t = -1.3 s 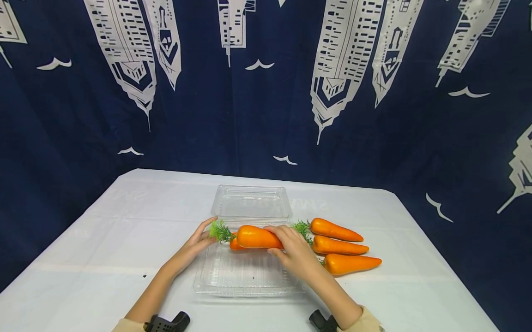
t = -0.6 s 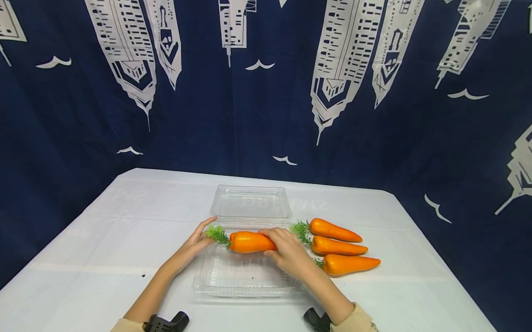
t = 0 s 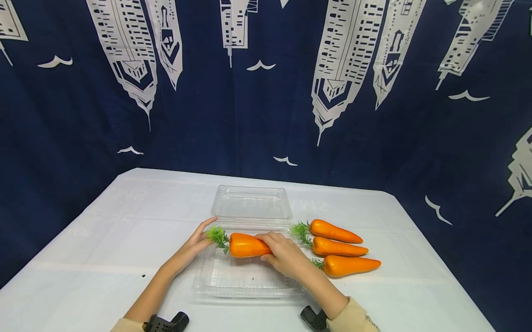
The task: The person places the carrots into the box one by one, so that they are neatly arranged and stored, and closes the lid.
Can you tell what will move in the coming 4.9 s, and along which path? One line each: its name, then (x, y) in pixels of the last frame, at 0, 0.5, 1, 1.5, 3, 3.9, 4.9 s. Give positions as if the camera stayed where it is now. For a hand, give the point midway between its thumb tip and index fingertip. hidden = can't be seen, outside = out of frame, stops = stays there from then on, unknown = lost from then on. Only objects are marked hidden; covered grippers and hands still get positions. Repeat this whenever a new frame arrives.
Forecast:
orange toy carrot: (249, 245) (249, 254) stops
right hand: (263, 248) (263, 253) (263, 255) (263, 254) (276, 248) (300, 247) (340, 250)

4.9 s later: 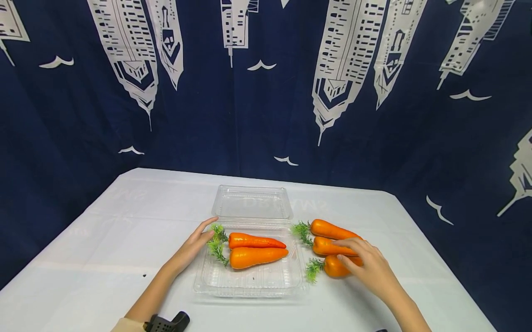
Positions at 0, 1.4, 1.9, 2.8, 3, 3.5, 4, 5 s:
right hand: (341, 250) (361, 258) (362, 262) (363, 265) (363, 266) (361, 267) stops

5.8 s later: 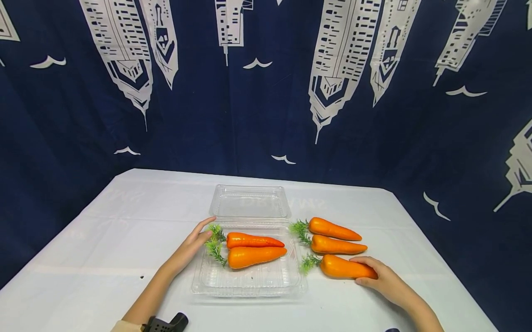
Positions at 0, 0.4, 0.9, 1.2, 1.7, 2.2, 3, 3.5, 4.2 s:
orange toy carrot: (344, 268) (344, 269) (346, 267) (350, 265) (356, 261) (359, 254) (346, 250) (333, 249) (319, 256)
right hand: (356, 269) (356, 269) (358, 267) (361, 265) (368, 261) (371, 256) (357, 253) (345, 253) (335, 259)

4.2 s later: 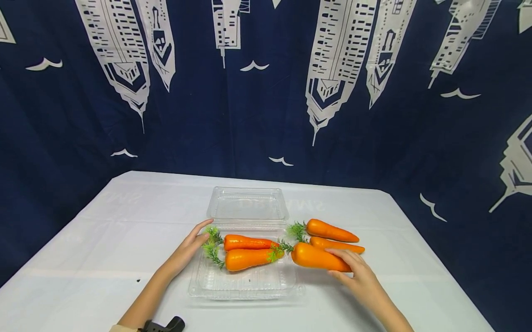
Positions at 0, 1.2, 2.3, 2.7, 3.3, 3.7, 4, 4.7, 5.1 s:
orange toy carrot: (317, 257) (301, 246) (255, 244) (248, 248) (245, 261) (244, 272) (245, 276) stops
right hand: (332, 261) (317, 247) (271, 244) (264, 249) (262, 259) (259, 270) stops

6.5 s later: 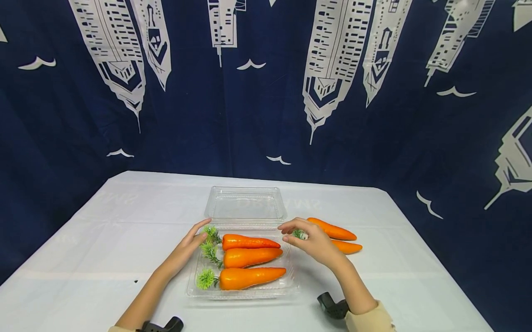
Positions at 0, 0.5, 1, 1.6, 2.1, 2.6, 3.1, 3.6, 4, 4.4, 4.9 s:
orange toy carrot: (343, 247) (343, 247) (343, 247) (343, 247) (343, 247) (343, 247) (329, 247) (329, 247) (329, 246) (328, 243) (324, 235)
right hand: (286, 234) (303, 226) (315, 219) (328, 221) (331, 232) (329, 241) (329, 246) (330, 247) (331, 247) (330, 243) (327, 235)

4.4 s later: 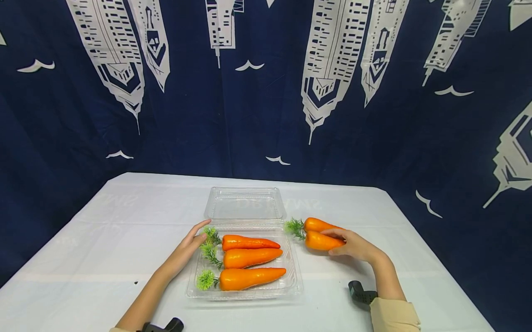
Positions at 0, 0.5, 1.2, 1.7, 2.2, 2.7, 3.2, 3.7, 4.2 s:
orange toy carrot: (325, 242) (321, 234) (323, 228) (321, 225) (319, 221) (312, 219) (306, 217) (296, 216) (284, 218)
right hand: (329, 243) (327, 235) (330, 231) (328, 227) (324, 222) (319, 221) (314, 219) (306, 218) (293, 220)

